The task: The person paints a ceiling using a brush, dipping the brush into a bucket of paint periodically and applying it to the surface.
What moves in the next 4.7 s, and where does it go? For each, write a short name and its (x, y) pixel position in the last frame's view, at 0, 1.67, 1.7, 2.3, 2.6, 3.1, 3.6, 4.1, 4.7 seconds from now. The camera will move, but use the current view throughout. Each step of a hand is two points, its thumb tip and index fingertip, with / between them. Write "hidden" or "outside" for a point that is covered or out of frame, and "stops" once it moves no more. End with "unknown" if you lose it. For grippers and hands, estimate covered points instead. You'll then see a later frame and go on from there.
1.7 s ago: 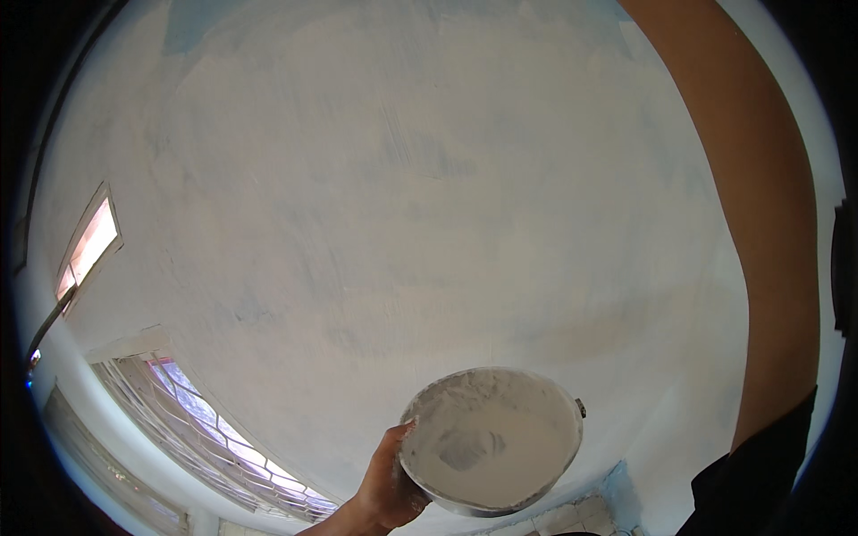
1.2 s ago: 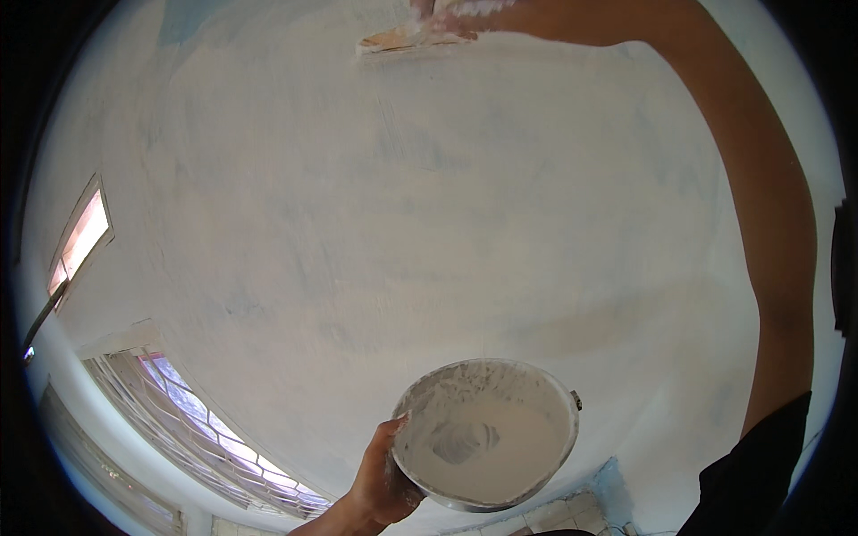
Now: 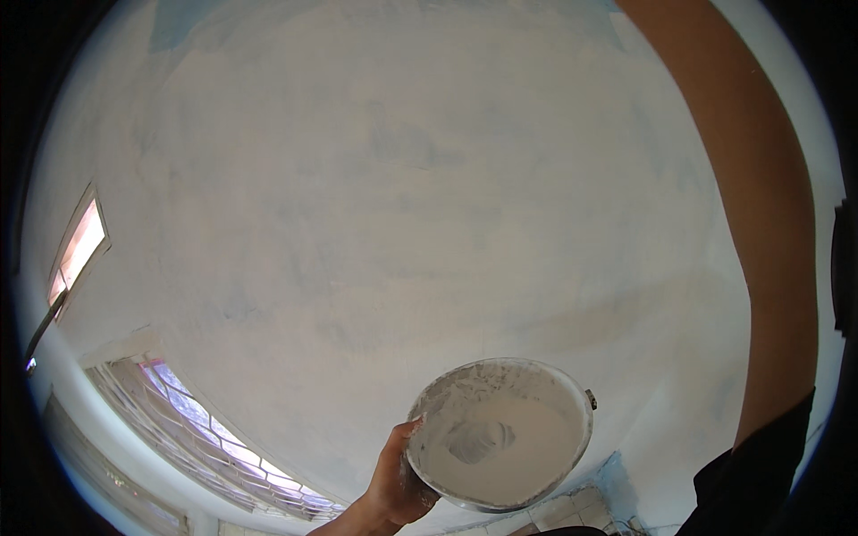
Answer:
wide paintbrush with red-tipped handle: hidden hidden hidden (430, 159) (455, 223) (423, 145) (454, 275) (425, 102) (450, 216)
right hand: outside (409, 4)/outside outside (465, 219)/(469, 218) (508, 284)/(493, 274) (454, 213)/(458, 199) (500, 295)/(504, 280) (445, 100)/(472, 72) (494, 282)/(479, 264)

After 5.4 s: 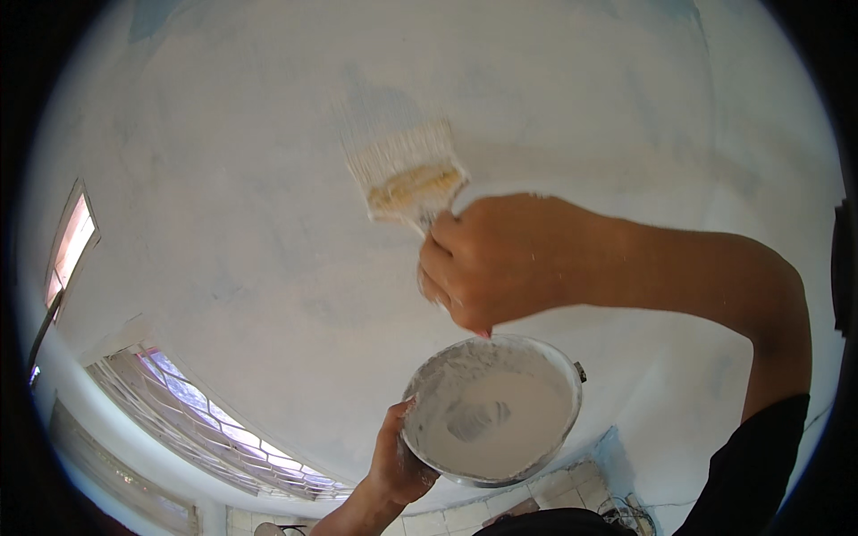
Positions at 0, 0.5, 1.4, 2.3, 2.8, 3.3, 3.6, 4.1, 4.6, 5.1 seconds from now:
wide paintbrush with red-tipped handle: (421, 204) (383, 136) (530, 337) (545, 314) (546, 304) (410, 73) (400, 149) (428, 111) (441, 214) (430, 156)
right hand: (473, 302)/(460, 262) (422, 243)/(423, 205) (542, 326)/(552, 323) (552, 288)/(562, 292) (557, 274)/(565, 279) outside (440, 214)/(448, 207) (473, 164)/(477, 154) (495, 261)/(492, 256) (484, 228)/(488, 221)

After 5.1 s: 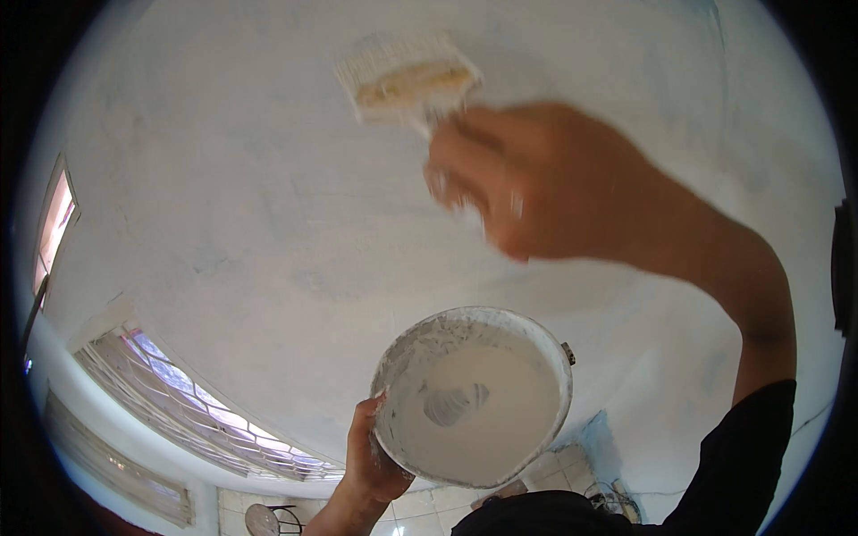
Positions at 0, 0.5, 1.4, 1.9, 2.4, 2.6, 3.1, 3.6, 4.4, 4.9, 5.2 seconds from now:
small paint bucket: (472, 397) (470, 397) (481, 397) (486, 395) (491, 399) (499, 399) stops
wide paintbrush with red-tipped handle: (424, 107) (474, 137) (515, 136) (559, 37) (505, 255) (482, 185) (404, 8) (420, 243) (495, 258) (532, 195) (551, 161)
left hand: (379, 395)/(421, 380) (377, 397)/(420, 380) (385, 392)/(430, 378) (392, 391)/(434, 377) (399, 392)/(443, 380) (402, 393)/(446, 381) (398, 399)/(440, 385) (399, 398)/(442, 384) (411, 388)/(451, 377) stops
right hand: (484, 191)/(489, 183) (531, 239)/(524, 223) (560, 146)/(553, 129) (586, 102)/(561, 68) (555, 314)/(542, 295) (530, 208)/(533, 193) (416, 78)/(427, 78) (482, 262)/(468, 252) (545, 307)/(536, 298) outside (596, 228)/(592, 223)

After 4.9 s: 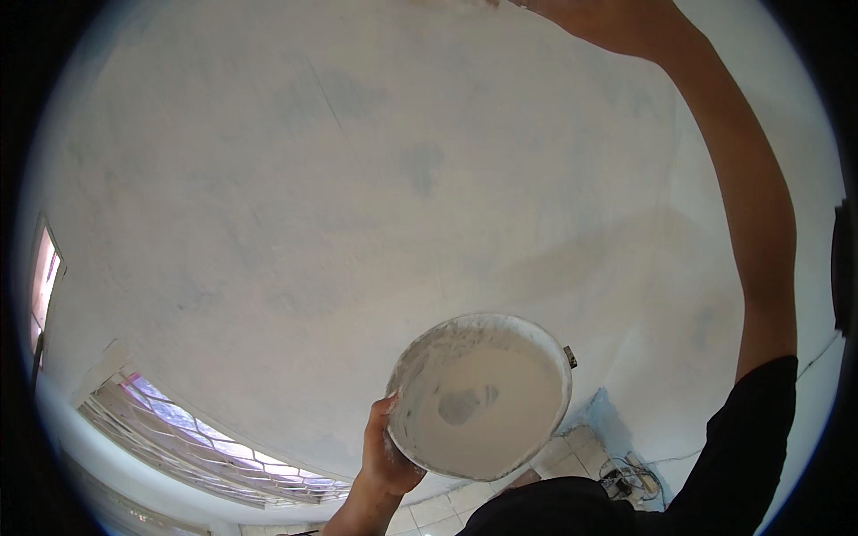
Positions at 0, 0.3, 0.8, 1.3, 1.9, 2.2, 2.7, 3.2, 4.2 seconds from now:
small paint bucket: (479, 397) (478, 397) (481, 406) (469, 418) (483, 423) (480, 411) (511, 439) (523, 459) (388, 525)
wide paintbrush with red-tipped handle: (474, 201) (489, 165) (516, 334) (517, 371) (541, 394) (532, 388) (555, 408) (563, 442) (389, 528)
left hand: (390, 398)/(429, 382) (391, 398)/(430, 383) (413, 413)/(443, 397) (412, 434)/(433, 416) (426, 430)/(448, 417) (423, 420)/(447, 405) (463, 455)/(477, 441) (503, 473)/(498, 457) (358, 526)/(373, 517)
right hand: (504, 0)/outside (541, 221)/(535, 218) (559, 348)/(543, 334) (539, 345)/(536, 357) (568, 378)/(561, 387) (566, 373)/(557, 381) (567, 404)/(575, 400) (570, 435)/(580, 427) (390, 535)/(392, 529)

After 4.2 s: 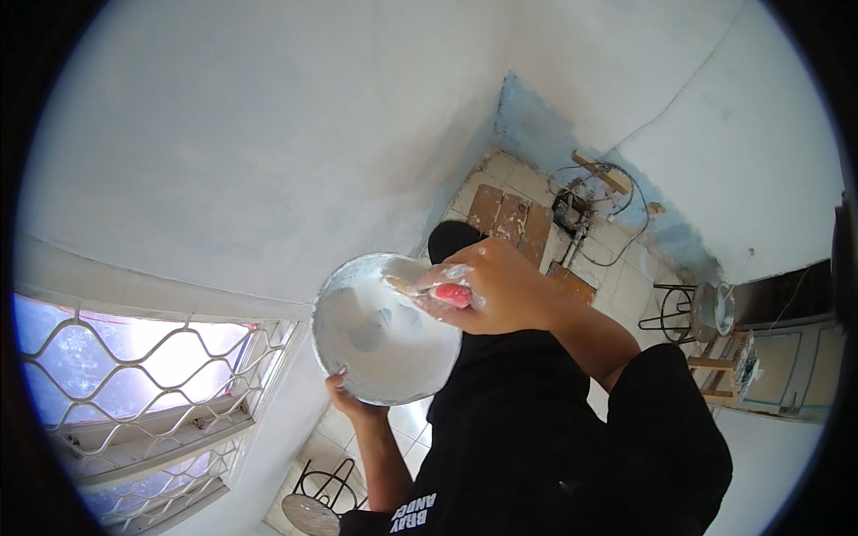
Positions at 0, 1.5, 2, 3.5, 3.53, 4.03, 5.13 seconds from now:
small paint bucket: (387, 328) (509, 259) (506, 210) (460, 232) (460, 234) (436, 291) (432, 295)
wide paintbrush with red-tipped handle: (414, 289) (600, 221) (577, 162) (487, 147) (485, 146) (443, 202) (450, 178)
left hand: (336, 372)/(348, 335) (476, 286)/(475, 273) (476, 231)/(478, 224) (447, 245)/(443, 244) (447, 247)/(443, 246) (436, 302)/(420, 310) (417, 315)/(413, 308)
right hand: (434, 309)/(423, 287) (614, 214)/(613, 218) (590, 152)/(591, 159) (506, 145)/(502, 148) (506, 145)/(501, 148) (462, 199)/(459, 201) (466, 187)/(461, 187)

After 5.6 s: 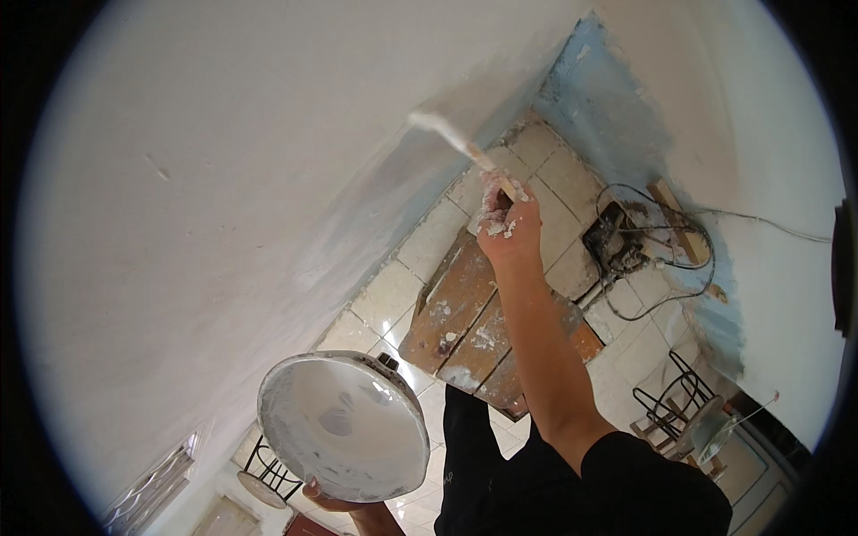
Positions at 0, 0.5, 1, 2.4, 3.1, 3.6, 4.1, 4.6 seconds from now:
small paint bucket: (343, 426) (332, 428) (322, 428) (325, 428) (324, 420) (323, 422) (306, 429) (280, 439)
wide paintbrush with red-tipped handle: (473, 153) (378, 259) (372, 289) (404, 241) (423, 212) (474, 123) (401, 218) (334, 333)
left hand: (305, 482)/(312, 442) (298, 483)/(302, 448) (299, 487)/(286, 460) (297, 480)/(292, 452) (282, 478)/(294, 433) (292, 485)/(300, 449) (291, 476)/(272, 461) (273, 480)/(256, 470)
right hand: (496, 179)/(499, 177) (399, 269)/(399, 267) (391, 295)/(390, 293) (422, 246)/(418, 244) (439, 220)/(436, 217) (507, 154)/(502, 151) (428, 230)/(433, 231) (353, 333)/(352, 333)

